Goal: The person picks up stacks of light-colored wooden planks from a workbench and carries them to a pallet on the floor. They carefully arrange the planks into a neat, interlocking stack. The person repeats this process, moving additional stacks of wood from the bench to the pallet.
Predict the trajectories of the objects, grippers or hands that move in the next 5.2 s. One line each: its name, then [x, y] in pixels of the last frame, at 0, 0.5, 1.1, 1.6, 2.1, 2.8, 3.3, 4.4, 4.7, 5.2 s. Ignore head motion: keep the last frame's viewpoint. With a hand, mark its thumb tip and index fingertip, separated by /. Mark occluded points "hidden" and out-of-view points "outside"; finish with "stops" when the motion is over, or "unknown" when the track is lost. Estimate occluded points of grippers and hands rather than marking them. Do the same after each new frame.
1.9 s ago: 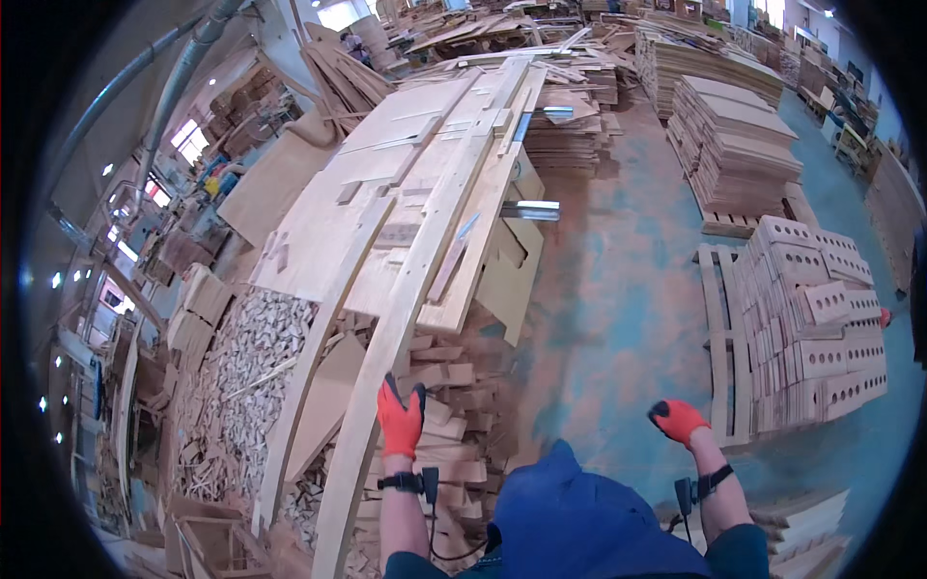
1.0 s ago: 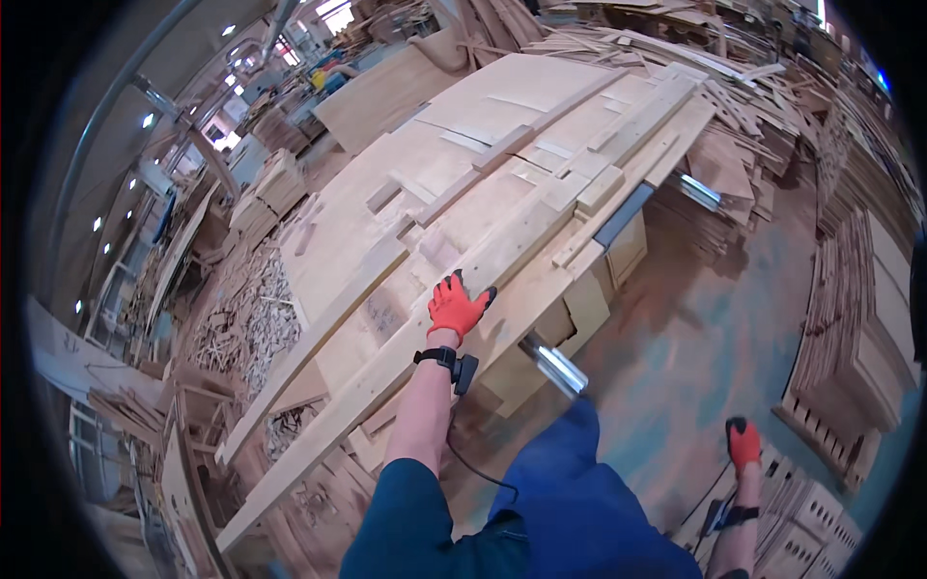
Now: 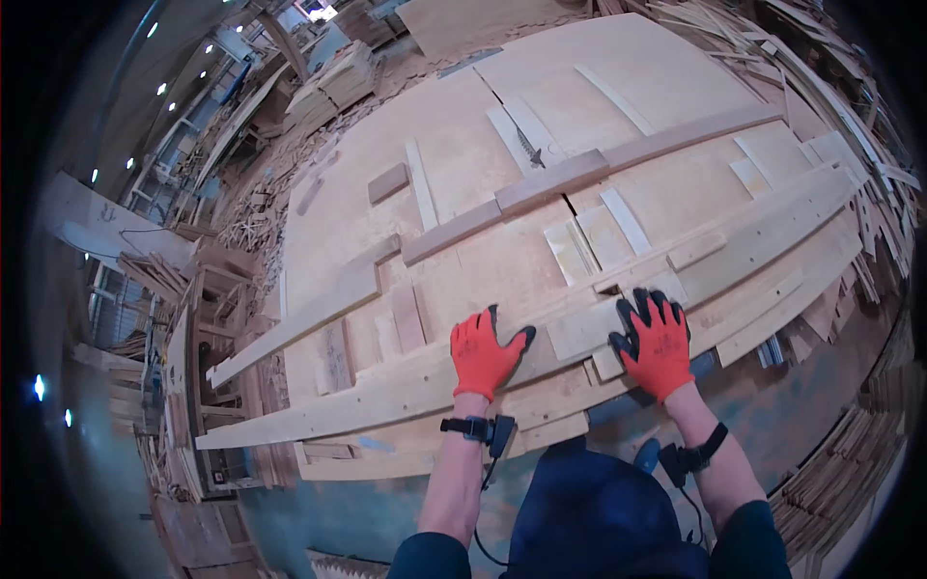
plywood sliding saw table with fences: [539, 217] [540, 182] [500, 198] [500, 203] [528, 189] [550, 221] [527, 230] [534, 217] [541, 225] [549, 230]
left hand: [524, 335]/[494, 308] [520, 352]/[490, 320] [534, 360]/[499, 332] [534, 365]/[500, 338] [514, 349]/[492, 323] [510, 339]/[480, 318] [518, 331]/[483, 312] [516, 328]/[483, 315] [513, 323]/[484, 311] [512, 321]/[484, 311]
right hand: [620, 343]/[629, 305] [618, 353]/[625, 315] [551, 160]/[553, 139] [555, 163]/[558, 155] [734, 312]/[732, 289] [733, 420]/[732, 403] [729, 429]/[728, 409] [696, 431]/[698, 411] [699, 442]/[702, 422] [697, 455]/[699, 437]

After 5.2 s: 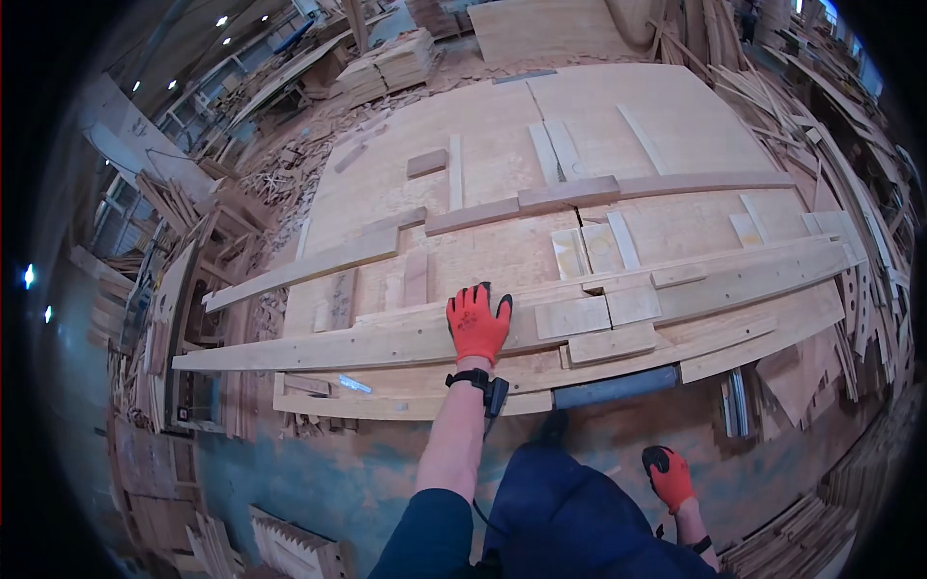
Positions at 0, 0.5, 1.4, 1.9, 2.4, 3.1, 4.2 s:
left hand: [507, 300]/[485, 286] [514, 294]/[491, 287] [518, 299]/[494, 287] [521, 302]/[498, 285] [518, 301]/[497, 283] [514, 298]/[494, 282] [487, 294]/[479, 278]
right hand: [650, 467]/[655, 451] [662, 480]/[669, 466] [668, 380]/[668, 380] [663, 380]/[665, 376] [672, 371]/[664, 371] [675, 368]/[659, 376] [609, 463]/[608, 461]

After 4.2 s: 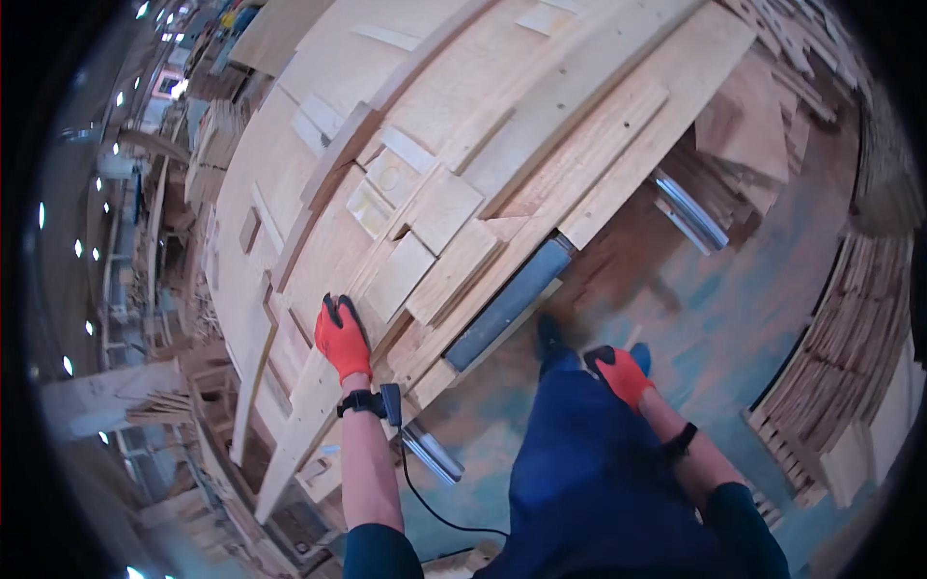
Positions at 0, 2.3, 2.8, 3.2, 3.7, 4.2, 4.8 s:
plywood sliding saw table with fences: [355, 181] [471, 216] [471, 216] [471, 216] [342, 180] [345, 179] [352, 178]
left hand: [342, 307]/[330, 298] [375, 282]/[381, 276] [442, 337]/[445, 335] [447, 392]/[432, 361] [377, 321]/[341, 308] [372, 310]/[338, 300] [356, 308]/[337, 302]
right hand: [595, 361]/[597, 356] [625, 443]/[628, 427] [641, 404]/[644, 381] [622, 384]/[618, 362] [563, 330]/[560, 307] [549, 347]/[542, 328] [600, 362]/[603, 348]

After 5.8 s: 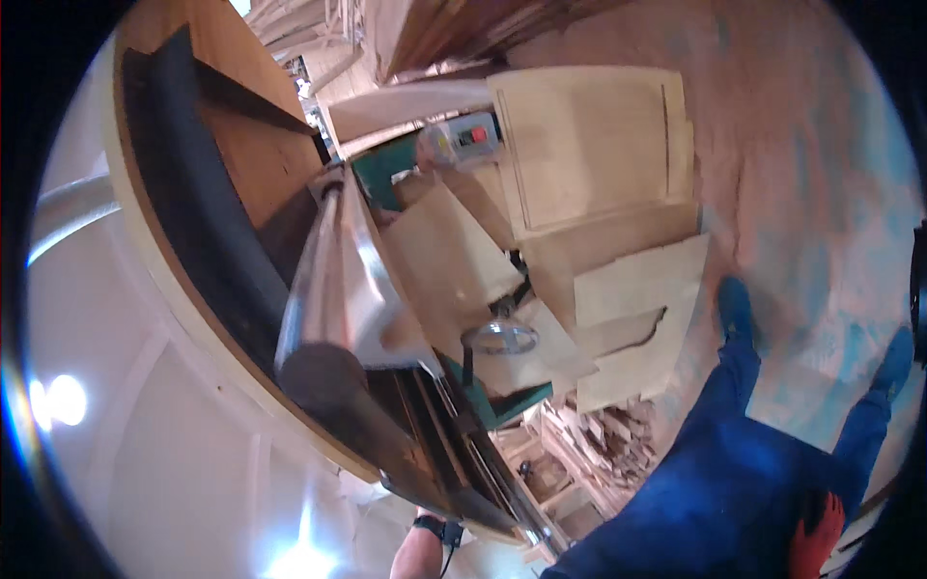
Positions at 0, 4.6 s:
plywood sliding saw table with fences: [232, 246] [330, 393]
left hand: [421, 479]/[434, 469] [389, 458]/[400, 448]

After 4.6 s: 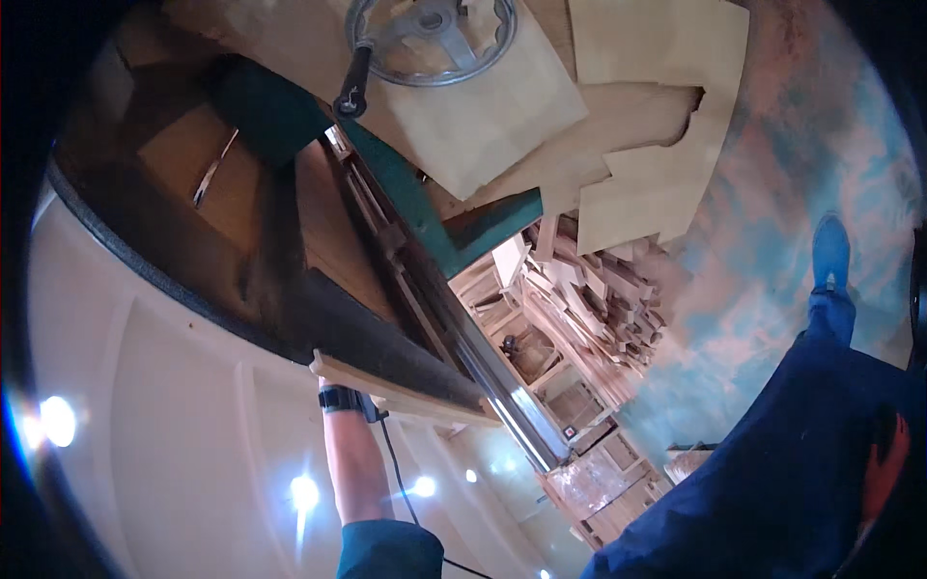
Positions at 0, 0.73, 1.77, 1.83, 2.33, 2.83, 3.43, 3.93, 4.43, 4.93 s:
plywood sliding saw table with fences: [217, 246] [230, 246] [298, 213] stops
thin plywood cover panel: [435, 72] [435, 72] [435, 72] [435, 72] outside [421, 22] [411, 25] [388, 31] outside outside
left hand: [315, 333]/[330, 316] [327, 330]/[339, 313] [514, 226]/[513, 204] [513, 214]/[512, 194] [534, 140]/[535, 122] [462, 177]/[441, 176] [503, 171]/[476, 185] [481, 175]/[450, 196] [519, 132]/[489, 148] [531, 127]/[499, 143]

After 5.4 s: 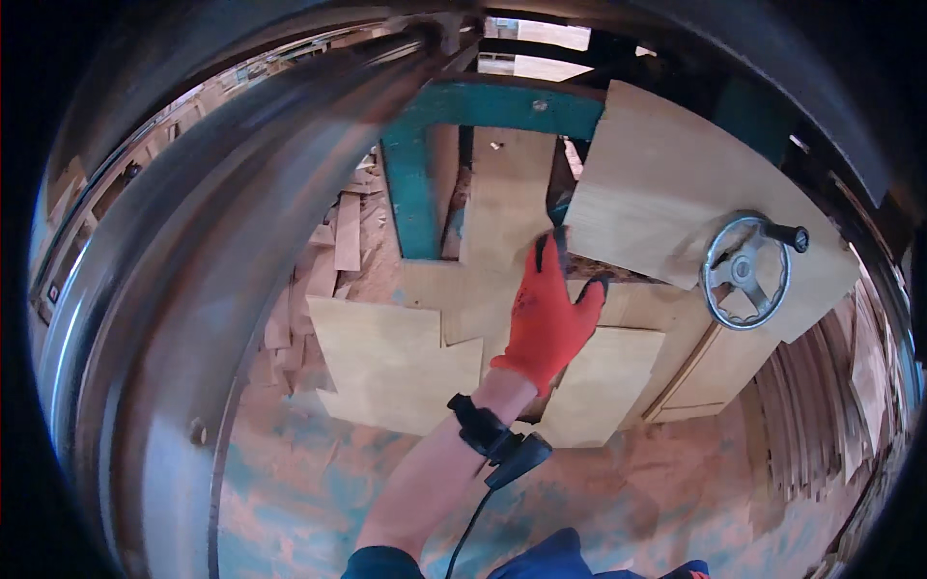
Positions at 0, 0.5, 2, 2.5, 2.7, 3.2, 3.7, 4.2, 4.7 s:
plywood sliding saw table with fences: [203, 36] [203, 36] outside outside outside outside [721, 93] [697, 108] [705, 88]
thin plywood cover panel: [702, 210] [692, 215] [674, 212] [674, 212] [674, 212] [674, 212] [674, 212] hidden hidden
left hand: [596, 280]/[559, 230] [581, 280]/[551, 221] [813, 67]/[803, 8] [850, 118]/[836, 55] unknown
right hand: outside/[689, 572] outside/[678, 573] outside/[691, 569] outside outside outside outside/[704, 577] outside/[683, 557] outside/[681, 559]

